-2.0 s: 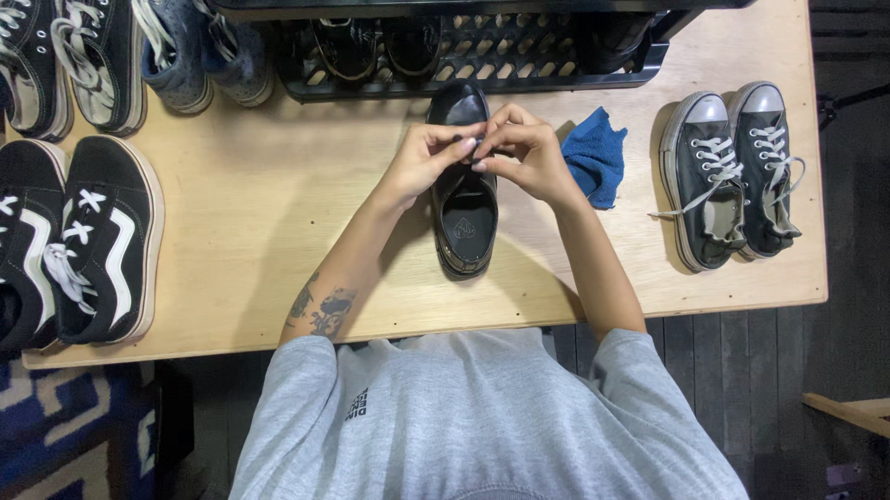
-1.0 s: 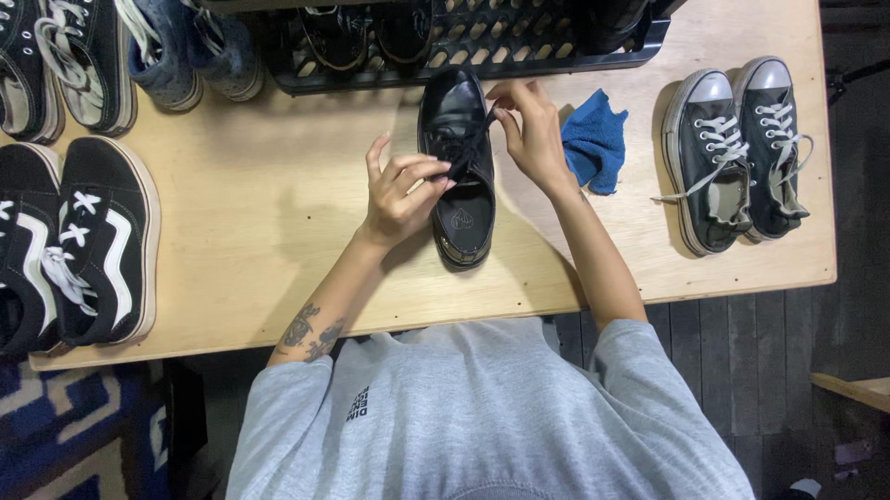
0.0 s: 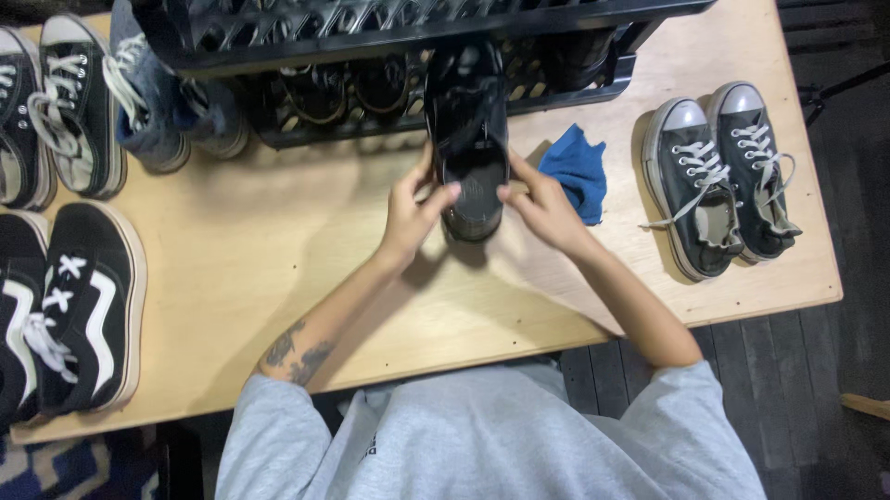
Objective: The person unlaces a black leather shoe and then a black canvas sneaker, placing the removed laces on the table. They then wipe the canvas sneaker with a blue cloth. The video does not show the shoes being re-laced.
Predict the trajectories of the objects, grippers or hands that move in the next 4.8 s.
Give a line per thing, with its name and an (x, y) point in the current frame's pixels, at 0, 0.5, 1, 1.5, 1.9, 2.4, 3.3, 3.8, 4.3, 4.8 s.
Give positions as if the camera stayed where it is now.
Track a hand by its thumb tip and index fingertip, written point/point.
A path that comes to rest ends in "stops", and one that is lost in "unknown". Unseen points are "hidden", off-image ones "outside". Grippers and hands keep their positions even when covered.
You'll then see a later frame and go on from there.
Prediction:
black leather shoe: (469, 139) (483, 67) (479, 77) (485, 49) (482, 39) stops
black canvas sneaker with white toe cap: (691, 187) (691, 187) (691, 187) (691, 187) (691, 187) (667, 166) (531, 135) (429, 164) stops
white shoelace: (699, 171) (699, 171) (699, 171) (699, 171) (699, 171) (699, 171) (541, 108) (430, 139) (430, 147) (426, 150)
left hand: (455, 187)/(437, 144) (456, 27)/(445, 13) (463, 8)/(441, 4) (510, 39)/(475, 2) (669, 137)/(665, 69) (710, 186)/(725, 117) (543, 145)/(566, 62) (415, 167)/(409, 105) (422, 158)/(412, 142) (403, 155)/(381, 161)
right hand: (503, 192)/(506, 147) (526, 43)/(541, 22) (546, 25)/(562, 2) (559, 38)/outside (716, 112)/(743, 79) (733, 163)/(750, 138) (600, 115)/(597, 93) (453, 144)/(447, 129) (435, 138)/(443, 125) (430, 122)/(434, 122)

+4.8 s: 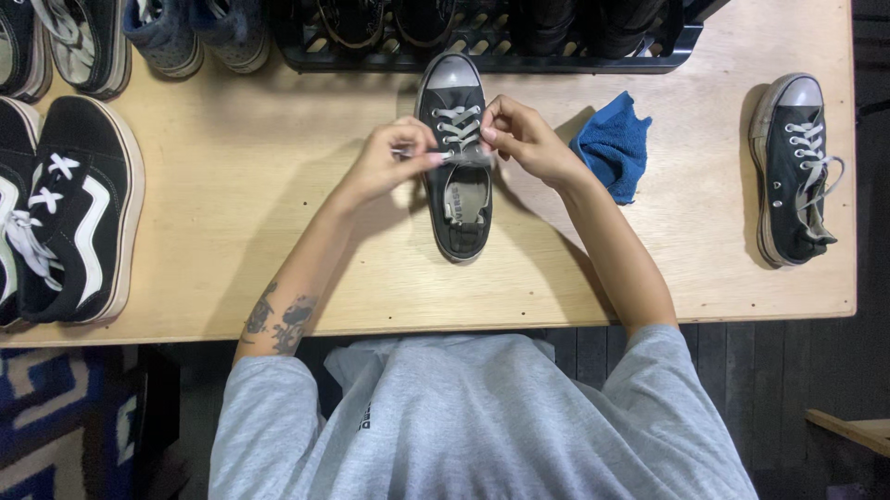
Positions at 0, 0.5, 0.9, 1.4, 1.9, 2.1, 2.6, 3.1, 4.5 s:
left hand: (440, 160)/(414, 164) (472, 163)/(446, 145) (465, 154)/(438, 152) (464, 160)/(450, 160) (432, 152)/(429, 159) (434, 151)/(429, 158) (427, 153)/(437, 128) (441, 116)/(445, 127) (408, 104)/(405, 122)
right hand: (479, 130)/(482, 129) (482, 173)/(488, 145) (548, 130)/(561, 99) (497, 157)/(494, 134) (486, 151)/(484, 128) (451, 164)/(458, 142) (537, 71)/(538, 81) (489, 156)/(494, 139) (497, 157)/(502, 145)

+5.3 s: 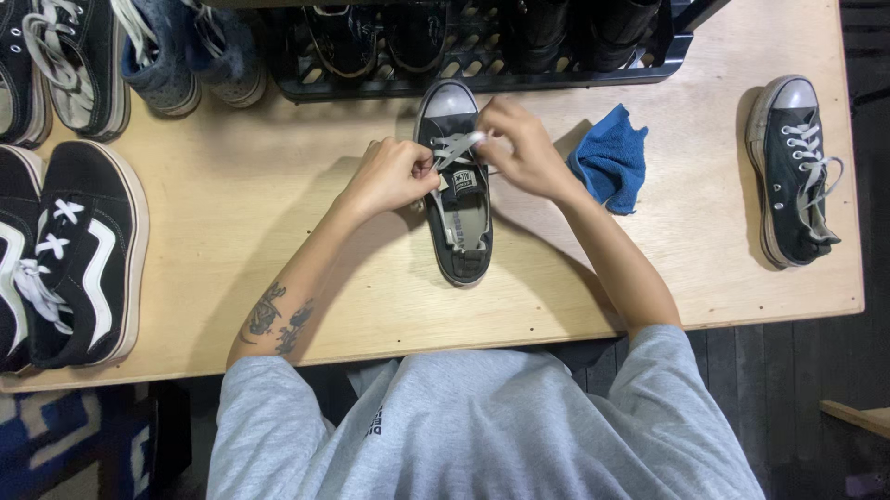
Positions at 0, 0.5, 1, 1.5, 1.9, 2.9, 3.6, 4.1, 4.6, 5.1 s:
white shoelace: (456, 149) (467, 151) (451, 158) (449, 154) (450, 155) (446, 149) (468, 154) (437, 158) (461, 151) (437, 152)
left hand: (426, 177)/(422, 185) (441, 179)/(439, 137) (448, 164)/(440, 135) (448, 164)/(445, 135) (445, 163)/(443, 134) (442, 155)/(448, 132) (453, 151)/(452, 142) (322, 82)/(317, 102) (447, 164)/(429, 161) (428, 156)/(426, 164)
right hand: (479, 141)/(487, 140) (509, 95)/(517, 121) (460, 175)/(471, 155) (466, 167)/(474, 169) (461, 167)/(479, 166) (460, 155)/(467, 157) (471, 174)/(494, 142) (492, 173)/(491, 145) (488, 168)/(502, 148) (451, 170)/(458, 143)

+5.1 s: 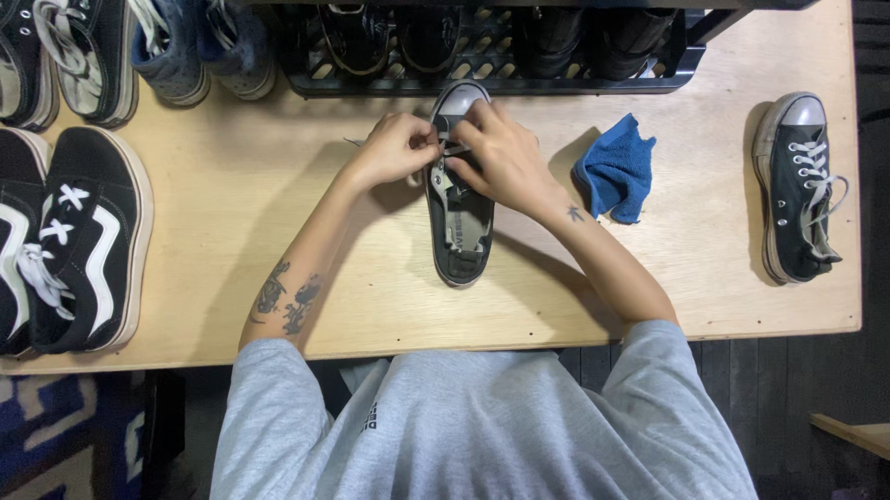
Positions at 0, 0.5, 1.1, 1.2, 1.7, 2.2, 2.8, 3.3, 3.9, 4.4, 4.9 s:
white shoelace: (445, 144) (473, 147) (471, 136) (473, 138) (410, 119) (404, 116) (449, 139) (452, 135) (453, 131) (453, 134) (484, 143)
left hand: (435, 149)/(432, 156) (436, 150)/(428, 156) (453, 143)/(447, 121) (454, 134)/(448, 127) (336, 87)/(335, 90) (352, 60)/(375, 79) (456, 148)/(435, 147) (449, 128)/(456, 137) (451, 124)/(451, 131) (453, 129)/(450, 124) (488, 150)/(474, 143)
right hand: (457, 163)/(466, 137) (509, 102)/(507, 113) (494, 147)/(507, 117) (489, 161)/(492, 125) (505, 158)/(501, 124) (505, 155)/(498, 122) (502, 159)/(497, 130) (496, 152)/(496, 130) (490, 152)/(505, 161) stops

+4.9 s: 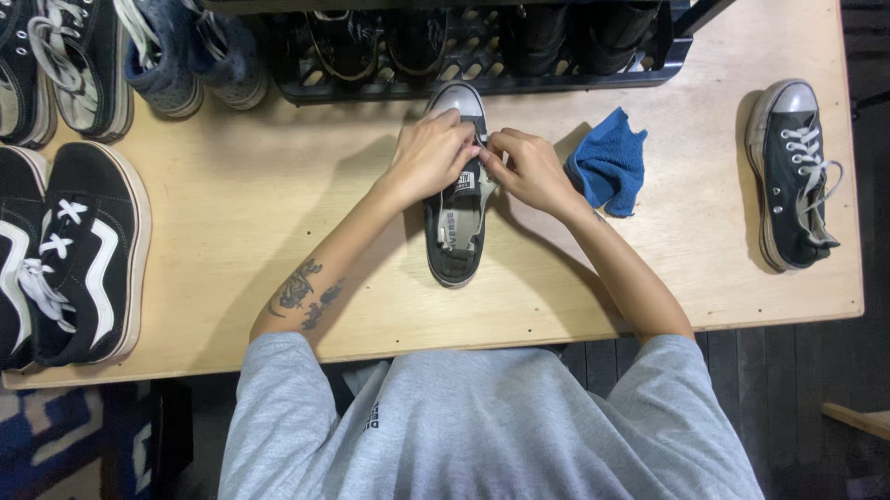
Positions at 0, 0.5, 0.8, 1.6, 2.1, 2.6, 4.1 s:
white shoelace: (471, 143) (456, 135) (408, 136) (341, 122) (336, 139) (331, 155) (331, 155)
blue cloth: (608, 161) (608, 161) (608, 161) (608, 161) (608, 161) (574, 154) (444, 127)
left hand: (476, 149)/(462, 144) (445, 122)/(451, 132) (398, 95)/(384, 111) (322, 66)/(343, 89) (369, 127)/(337, 102) (468, 159)/(421, 109) (447, 150)/(425, 111)
right hand: (482, 155)/(498, 161) (489, 154)/(498, 162) (485, 155)/(493, 160) (488, 154)/(490, 161) (531, 160)/(545, 150) (588, 158)/(586, 137) (474, 148)/(461, 129)

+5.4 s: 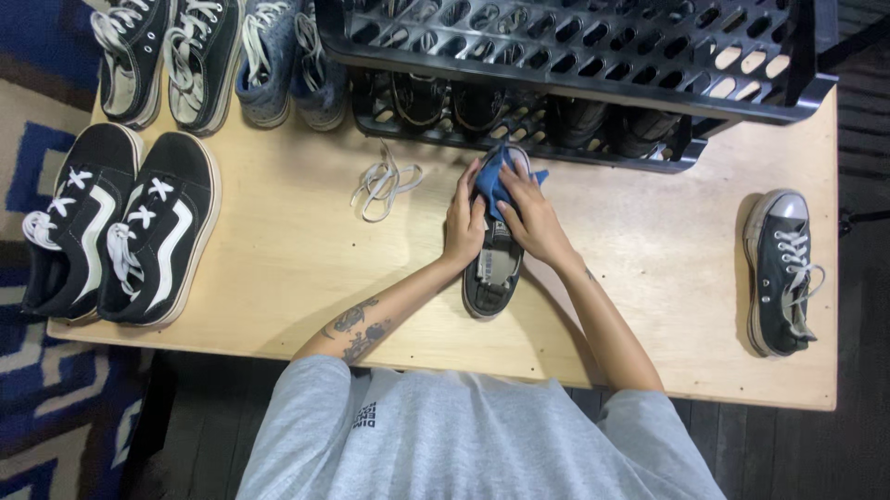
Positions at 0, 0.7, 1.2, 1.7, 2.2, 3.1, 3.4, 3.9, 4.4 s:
blue cloth: (499, 178) (507, 173) (496, 173) (507, 171) (497, 169) (504, 156) (496, 198) (501, 170) (495, 163)
right hand: (502, 198)/(502, 168) (502, 205)/(513, 179) (502, 196)/(494, 169) (515, 190)/(512, 164) (512, 186)/(503, 156) (515, 171)/(509, 148) (508, 221)/(496, 194) (512, 199)/(503, 179) (510, 180)/(499, 151)

